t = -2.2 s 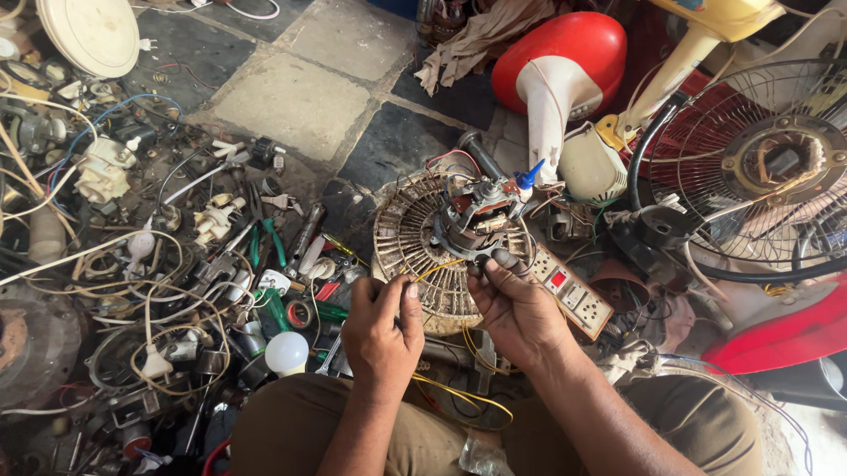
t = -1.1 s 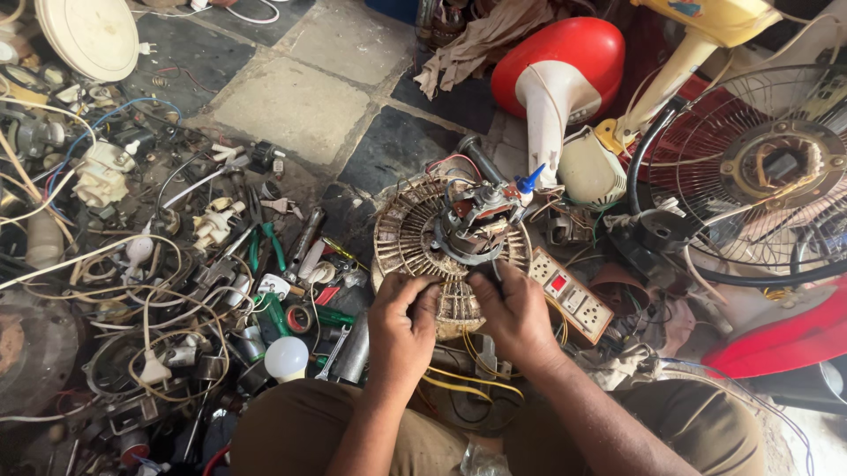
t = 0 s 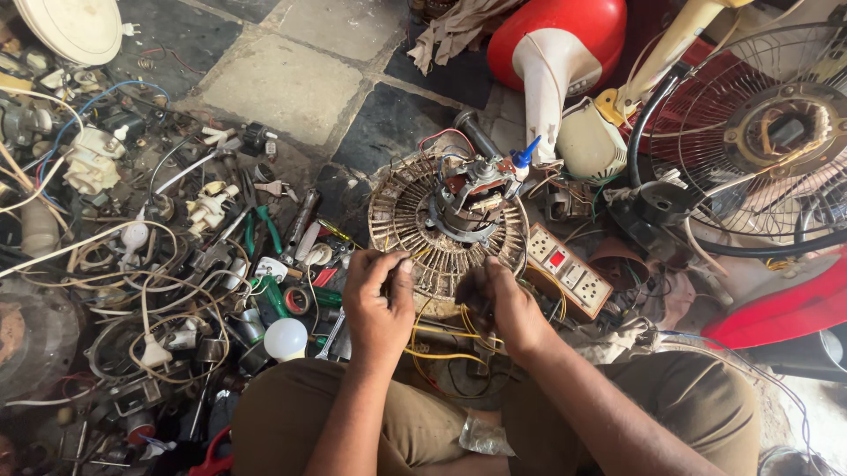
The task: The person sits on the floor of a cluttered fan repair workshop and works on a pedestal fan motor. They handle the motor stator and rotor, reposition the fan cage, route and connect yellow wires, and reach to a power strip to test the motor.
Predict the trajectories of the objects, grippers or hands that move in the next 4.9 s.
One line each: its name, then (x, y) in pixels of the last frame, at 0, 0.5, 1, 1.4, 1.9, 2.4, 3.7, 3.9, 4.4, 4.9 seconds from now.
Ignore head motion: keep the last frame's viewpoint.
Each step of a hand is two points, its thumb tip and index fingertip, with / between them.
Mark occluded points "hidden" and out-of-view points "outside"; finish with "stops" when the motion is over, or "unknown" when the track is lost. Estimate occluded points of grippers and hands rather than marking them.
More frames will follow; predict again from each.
left hand: (407, 263)/(406, 255) (415, 270)/(411, 258) (416, 274)/(412, 271) (422, 273)/(417, 278) (420, 279)/(416, 268) (421, 282)/(417, 271) (427, 289)/(431, 272) (428, 287)/(430, 270) (433, 284)/(426, 274) (443, 287)/(440, 281)
right hand: (494, 259)/(477, 290) (492, 261)/(489, 259) (461, 269)/(458, 265) (442, 279)/(432, 280) (475, 262)/(462, 265) (473, 262)/(463, 266) (472, 267)/(462, 271) (469, 271)/(463, 273) (463, 276)/(456, 276) (470, 277)/(456, 277)

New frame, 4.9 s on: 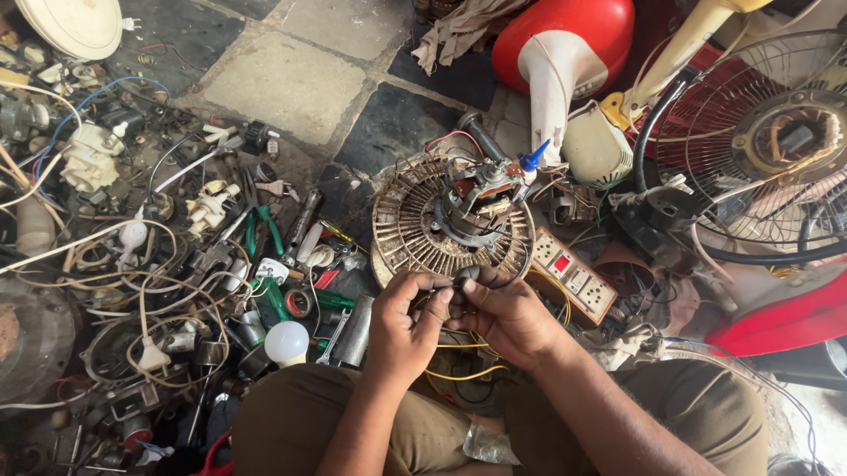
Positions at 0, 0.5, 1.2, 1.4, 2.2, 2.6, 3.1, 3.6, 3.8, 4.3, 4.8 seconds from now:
yellow wires: (458, 365) (453, 361) (453, 357) (452, 356) (452, 359) (451, 360) (454, 361) (450, 358) (455, 361) (457, 354) (410, 343)
left hand: (447, 291)/(443, 285) (434, 287)/(428, 283) (433, 287)/(428, 280) (430, 291)/(424, 291) (429, 294)/(423, 294) (429, 291)/(425, 290) (433, 296)/(431, 299) (422, 288)/(421, 280) (427, 289)/(424, 289) (425, 283)/(424, 280) (336, 284)/(326, 267)
right hand: (473, 281)/(459, 281) (468, 280)/(450, 283) (457, 287)/(450, 285) (452, 287)/(450, 283) (448, 295)/(443, 282) (452, 294)/(447, 282) (446, 295)/(445, 286) (450, 282)/(445, 278) (450, 285)/(444, 281) (441, 282)/(433, 274) (432, 338)/(430, 315)

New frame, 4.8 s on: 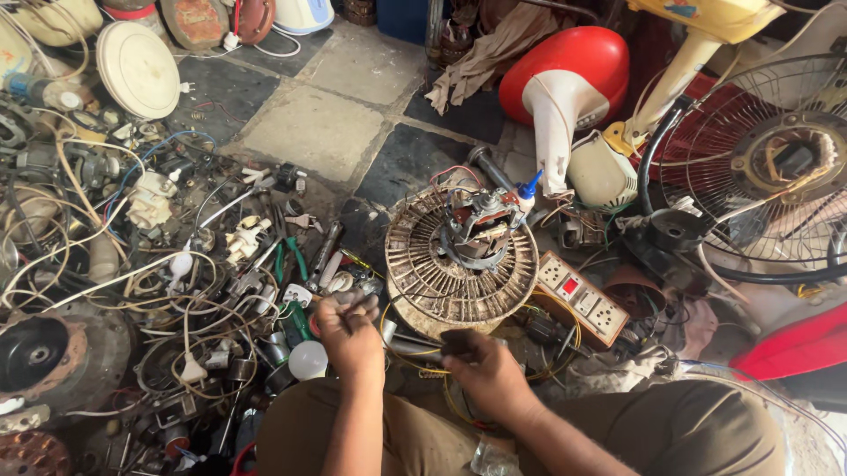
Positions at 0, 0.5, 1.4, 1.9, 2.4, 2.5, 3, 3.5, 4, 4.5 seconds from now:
yellow wires: (426, 365) (482, 362) (508, 354) (522, 361) (468, 358) (462, 363) (466, 372) (455, 395) (460, 374) (456, 347)
left hand: (357, 308)/(347, 292) (362, 311)/(355, 310) (413, 325)/(409, 317) (422, 323)/(422, 326) (407, 319)/(409, 321) (400, 322)/(401, 319) (401, 321)/(401, 331) (392, 350)/(388, 349) (399, 331)/(397, 331) (396, 281)/(397, 285)
right hand: (447, 360)/(446, 338) (397, 366)/(400, 347) (422, 337)/(422, 327) (430, 348)/(432, 337) (516, 199)/(524, 183) (502, 209)/(512, 192) (516, 222)/(527, 198) (507, 223)/(529, 191) (492, 240)/(503, 213) (441, 228)/(484, 227)

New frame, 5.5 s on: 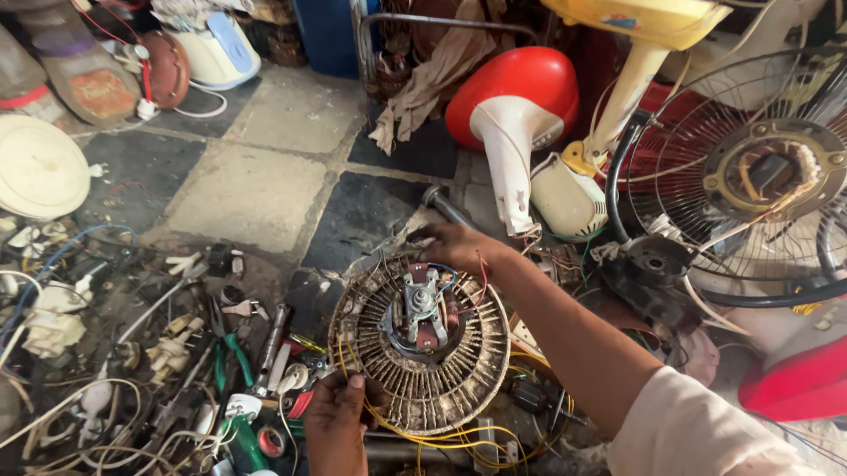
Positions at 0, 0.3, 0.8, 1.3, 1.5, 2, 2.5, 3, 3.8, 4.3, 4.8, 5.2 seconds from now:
yellow wires: (437, 440) (443, 440) (439, 432) (446, 436) (449, 439) (439, 423) (437, 428) (440, 431) (441, 425) stops
left hand: (356, 377)/(355, 376) (354, 380)/(355, 381) (353, 371)/(352, 372) (377, 374)/(376, 374) (374, 371)/(373, 370) (347, 366)/(344, 365) (351, 363)/(347, 365) (353, 367)/(350, 365) (354, 361)/(355, 360) (353, 365)/(353, 365) (357, 363)/(357, 362) (359, 366)/(363, 366)
right hand: (417, 258)/(410, 241) (521, 276)/(509, 264) (515, 223)/(521, 207) (437, 223)/(428, 218) (523, 236)/(514, 229) (494, 317)/(492, 319) (524, 307)/(517, 301) (502, 265)/(504, 253) (550, 318)/(545, 302) (500, 286)/(503, 271) (492, 301)/(491, 294) (508, 327)/(518, 302)

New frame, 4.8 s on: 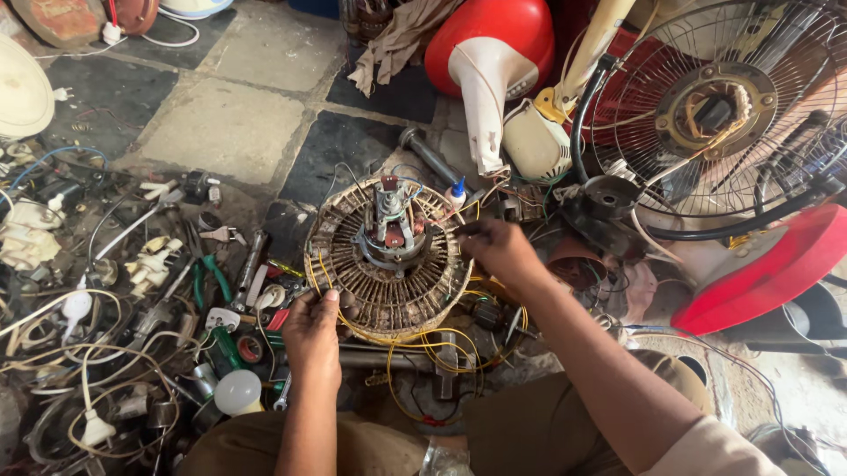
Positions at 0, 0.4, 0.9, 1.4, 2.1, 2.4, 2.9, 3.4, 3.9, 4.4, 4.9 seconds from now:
left hand: (333, 292)/(333, 292) (335, 294)/(339, 296) (336, 293)/(341, 296) (339, 293)/(344, 296) (337, 293)/(342, 295) (342, 299)/(345, 298) (352, 302)/(356, 301) (360, 299)/(364, 302) stops
right hand: (463, 240)/(463, 234) (476, 262)/(486, 241) (445, 276)/(455, 257) (474, 279)/(480, 272) (452, 281)/(463, 270) (458, 332)/(469, 307) (431, 292)/(440, 266) (441, 297)/(436, 305) (434, 291)/(437, 295) (425, 327)/(440, 280) (415, 299)/(430, 263)

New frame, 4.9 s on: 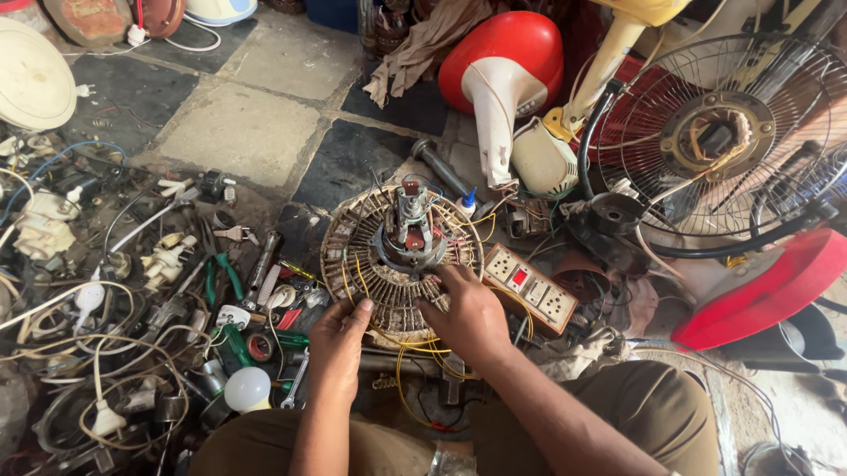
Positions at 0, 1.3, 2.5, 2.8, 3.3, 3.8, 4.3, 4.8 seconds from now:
right hand: (422, 305)/(438, 270) (467, 322)/(460, 304) (443, 295)/(443, 272) (453, 315)/(458, 304) (470, 290)/(475, 291) (469, 282)/(470, 279) (459, 288)/(472, 281) (439, 316)/(471, 275)

